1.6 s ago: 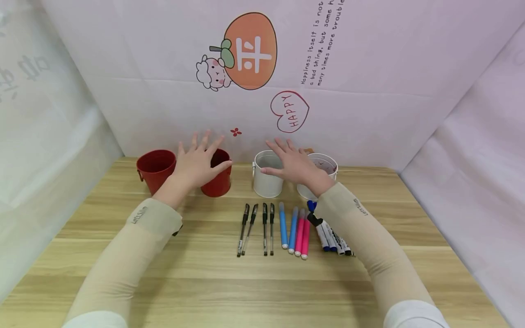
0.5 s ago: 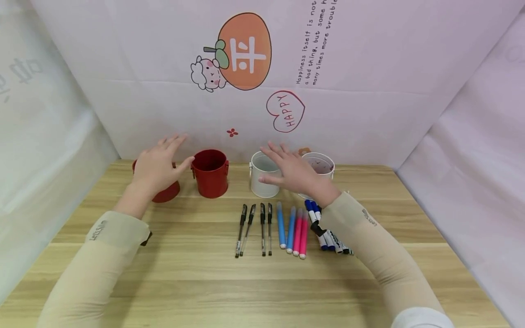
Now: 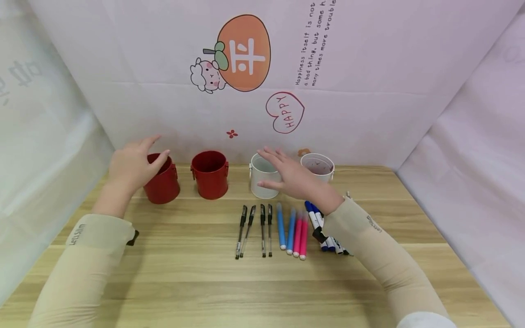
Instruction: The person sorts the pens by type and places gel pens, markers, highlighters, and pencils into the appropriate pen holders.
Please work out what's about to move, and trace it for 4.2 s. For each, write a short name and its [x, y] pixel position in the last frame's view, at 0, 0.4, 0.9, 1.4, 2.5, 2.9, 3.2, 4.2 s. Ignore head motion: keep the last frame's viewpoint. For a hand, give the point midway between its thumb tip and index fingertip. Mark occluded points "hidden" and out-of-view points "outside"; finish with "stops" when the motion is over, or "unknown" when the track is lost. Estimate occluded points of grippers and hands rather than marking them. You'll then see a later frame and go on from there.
left hand: [169, 145] [161, 148] [155, 157] [150, 161] [151, 164] stops
right hand: [263, 168] [261, 173] [256, 185] [253, 199] [258, 202] [262, 203] [263, 206] [259, 209]

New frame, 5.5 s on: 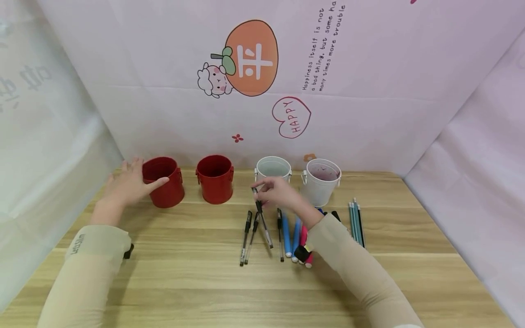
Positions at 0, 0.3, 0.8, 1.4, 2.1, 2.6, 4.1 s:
black gel pen: [263, 220] [257, 209] [249, 198] [231, 186] [212, 169] [196, 163] [169, 171]
right hand: [258, 193] [254, 181] [248, 169] [239, 157] [234, 149] [224, 149] [194, 162]

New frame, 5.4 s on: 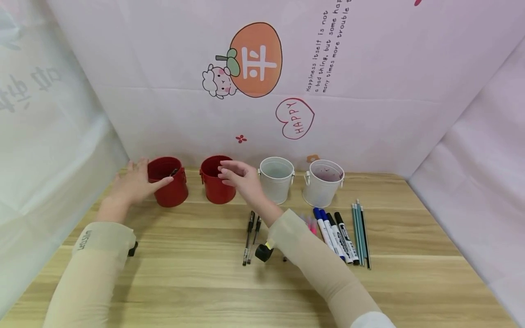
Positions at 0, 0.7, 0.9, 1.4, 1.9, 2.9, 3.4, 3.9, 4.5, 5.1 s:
black gel pen: [255, 237] [255, 237] [255, 237] [255, 237] [255, 237] [255, 235] [258, 232] [262, 231] [266, 231] [267, 229]
right hand: [226, 167] [242, 182] [247, 186] [258, 198] [264, 206] [262, 215] stops

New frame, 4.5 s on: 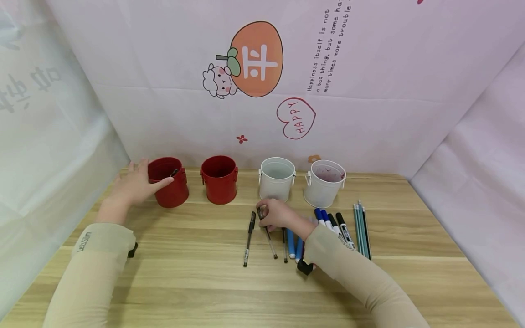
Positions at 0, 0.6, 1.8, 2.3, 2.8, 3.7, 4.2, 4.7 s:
black gel pen: [267, 233] [268, 232] [261, 206] [251, 193] [240, 185] [222, 167] [209, 157] [196, 157]
right hand: [263, 217] [264, 214] [257, 185] [249, 171] [240, 163] [235, 148] [230, 145] [218, 150]

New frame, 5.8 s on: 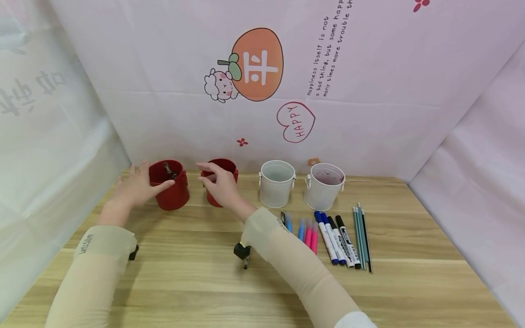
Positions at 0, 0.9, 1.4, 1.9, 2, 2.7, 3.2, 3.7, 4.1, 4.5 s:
black gel pen: [246, 261] [246, 261] [246, 261] [246, 261] [246, 261] [251, 241] [253, 241] [253, 242] [257, 240] [257, 236]
right hand: [202, 171] [218, 168] [226, 180] [239, 198] [242, 201] [256, 214] [252, 219] stops

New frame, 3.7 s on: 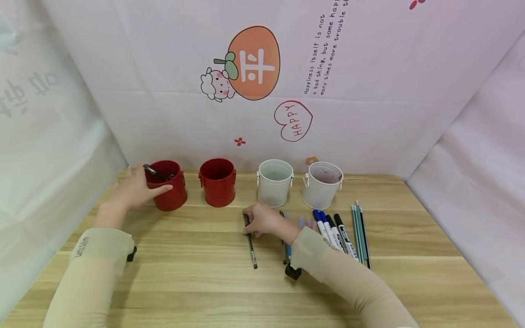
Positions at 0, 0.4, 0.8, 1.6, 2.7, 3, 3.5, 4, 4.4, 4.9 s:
black gel pen: [250, 241] [254, 240] [255, 236] [252, 218] [236, 195] [228, 187] [220, 173] [214, 161] [204, 159] [185, 167]
right hand: [248, 221] [246, 223] [247, 220] [245, 200] [233, 173] [229, 166] [230, 153] [232, 148] [224, 150] [205, 154]

